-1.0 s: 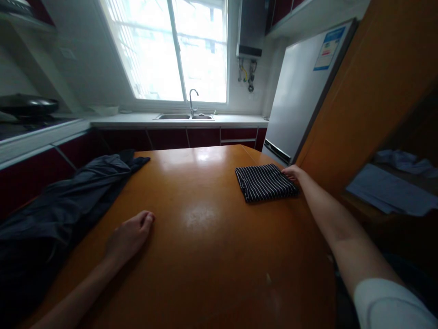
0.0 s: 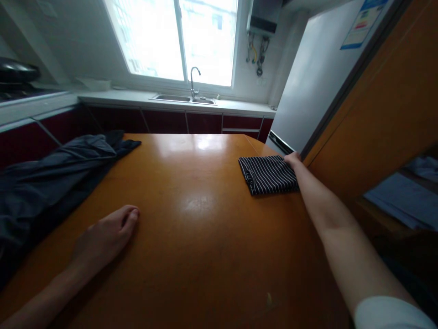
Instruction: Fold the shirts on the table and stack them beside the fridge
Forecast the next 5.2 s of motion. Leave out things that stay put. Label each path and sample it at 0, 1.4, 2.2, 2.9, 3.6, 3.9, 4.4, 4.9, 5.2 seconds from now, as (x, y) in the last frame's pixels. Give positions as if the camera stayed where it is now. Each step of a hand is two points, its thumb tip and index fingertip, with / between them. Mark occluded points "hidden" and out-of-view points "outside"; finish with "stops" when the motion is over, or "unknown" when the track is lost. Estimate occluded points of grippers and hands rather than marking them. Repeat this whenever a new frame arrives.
folded black striped shirt: (269, 174) (267, 174) (273, 172) (278, 174) stops
gray polo shirt: (48, 178) (48, 178) (48, 178) (48, 178) (48, 178) (48, 178) (48, 178) (48, 178) (41, 194)
left hand: (136, 212)/(136, 214) (138, 212)/(140, 215) (140, 214)/(139, 213) (140, 214)/(141, 214) (140, 215)/(142, 216) (140, 219)/(142, 220) (140, 222)/(144, 219) (51, 227)/(45, 213) (8, 223)/(22, 214)
right hand: (282, 154)/(285, 154) (284, 162)/(285, 160) (287, 164)/(292, 162) (247, 180)/(250, 172) (228, 199)/(238, 185) (199, 213)/(210, 196) (186, 218)/(187, 204) stops

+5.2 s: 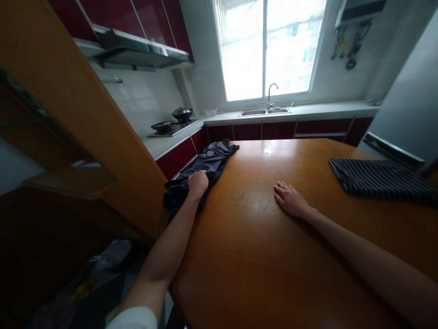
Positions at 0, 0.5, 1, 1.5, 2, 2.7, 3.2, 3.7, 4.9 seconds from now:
gray polo shirt: (205, 166) (206, 166) (205, 166) (205, 166) (206, 166) (210, 169) (216, 169) (213, 170) (224, 175)
left hand: (206, 174)/(206, 172) (210, 178)/(206, 176) (206, 178)/(206, 179) (214, 186)/(209, 177) (205, 180)/(208, 180) (233, 180)/(236, 178) (218, 179)/(212, 170) (245, 185)/(251, 179) (264, 208)/(273, 205)
right hand: (275, 195)/(273, 187) (275, 195)/(273, 187) (275, 195)/(274, 187) (275, 195)/(274, 188) (275, 195)/(273, 188) (275, 195)/(273, 188) (275, 194)/(272, 188) (275, 195)/(273, 188) (272, 199)/(263, 194)

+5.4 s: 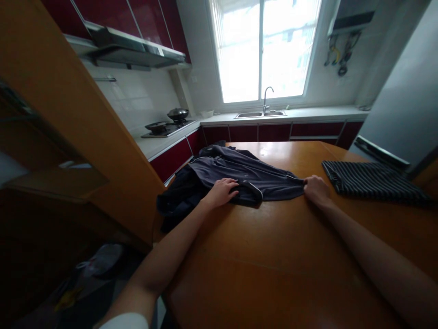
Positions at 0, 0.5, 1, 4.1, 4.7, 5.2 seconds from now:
gray polo shirt: (243, 174) (256, 174) (257, 186) (270, 206) (271, 204) (272, 199)
left hand: (238, 192)/(240, 185) (243, 201)/(245, 195) (245, 218)/(237, 225) (238, 161)/(238, 161) (237, 160)/(239, 158) (239, 156)/(239, 153)
right hand: (308, 184)/(303, 184) (284, 191)/(277, 190) (282, 215)/(279, 223) (277, 158)/(275, 156) (304, 151)/(304, 147) (307, 150)/(307, 149)

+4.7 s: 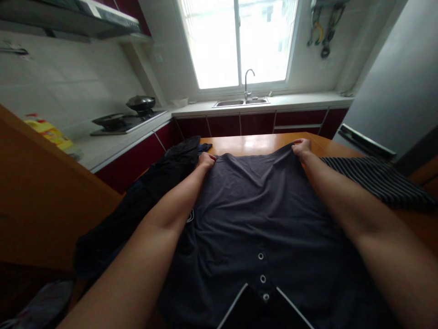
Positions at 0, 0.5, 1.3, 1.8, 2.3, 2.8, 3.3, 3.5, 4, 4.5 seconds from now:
left hand: (214, 162)/(217, 160) (217, 157)/(217, 153) (224, 159)/(221, 153) (242, 163)/(240, 157) (258, 170)/(257, 162) (255, 164)/(254, 156) (233, 162)/(230, 155) (258, 186)/(256, 175) (237, 199)/(233, 186) (241, 251)/(249, 229)
right hand: (292, 147)/(292, 143) (295, 146)/(295, 144) (282, 157)/(286, 151) (264, 163)/(266, 157) (256, 166)/(255, 159) (262, 159)/(263, 152) (277, 161)/(277, 156) (257, 185)/(252, 174) (271, 198)/(271, 185) (283, 234)/(280, 213)

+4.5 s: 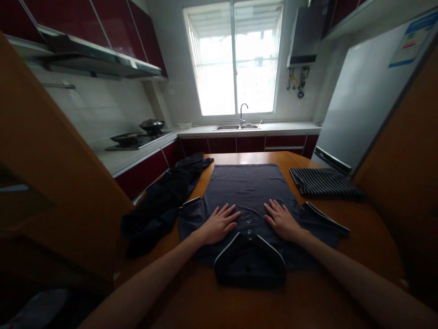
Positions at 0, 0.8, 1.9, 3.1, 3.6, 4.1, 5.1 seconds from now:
left hand: (236, 224)/(242, 212) (252, 252)/(262, 230) (193, 201)/(188, 205) (217, 207)/(219, 196) (246, 254)/(251, 225) (248, 269)/(258, 234) (222, 254)/(221, 256)
right hand: (265, 216)/(264, 204) (264, 219)/(262, 207) (317, 211)/(315, 213) (309, 201)/(314, 205) (257, 240)/(247, 223) (259, 243)/(250, 223) (281, 260)/(286, 263)

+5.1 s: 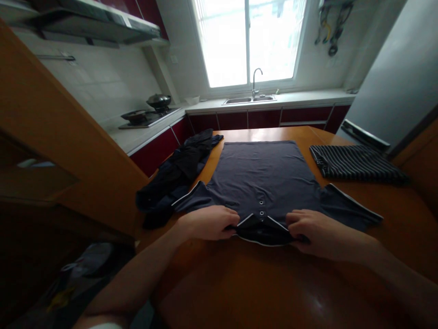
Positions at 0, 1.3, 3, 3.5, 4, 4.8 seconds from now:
left hand: (233, 233)/(232, 235) (232, 227)/(240, 225) (273, 272)/(293, 242) (287, 270)/(302, 242) (294, 245)/(300, 244) (293, 254)/(303, 253)
right hand: (297, 244)/(302, 248) (293, 235)/(292, 234) unknown

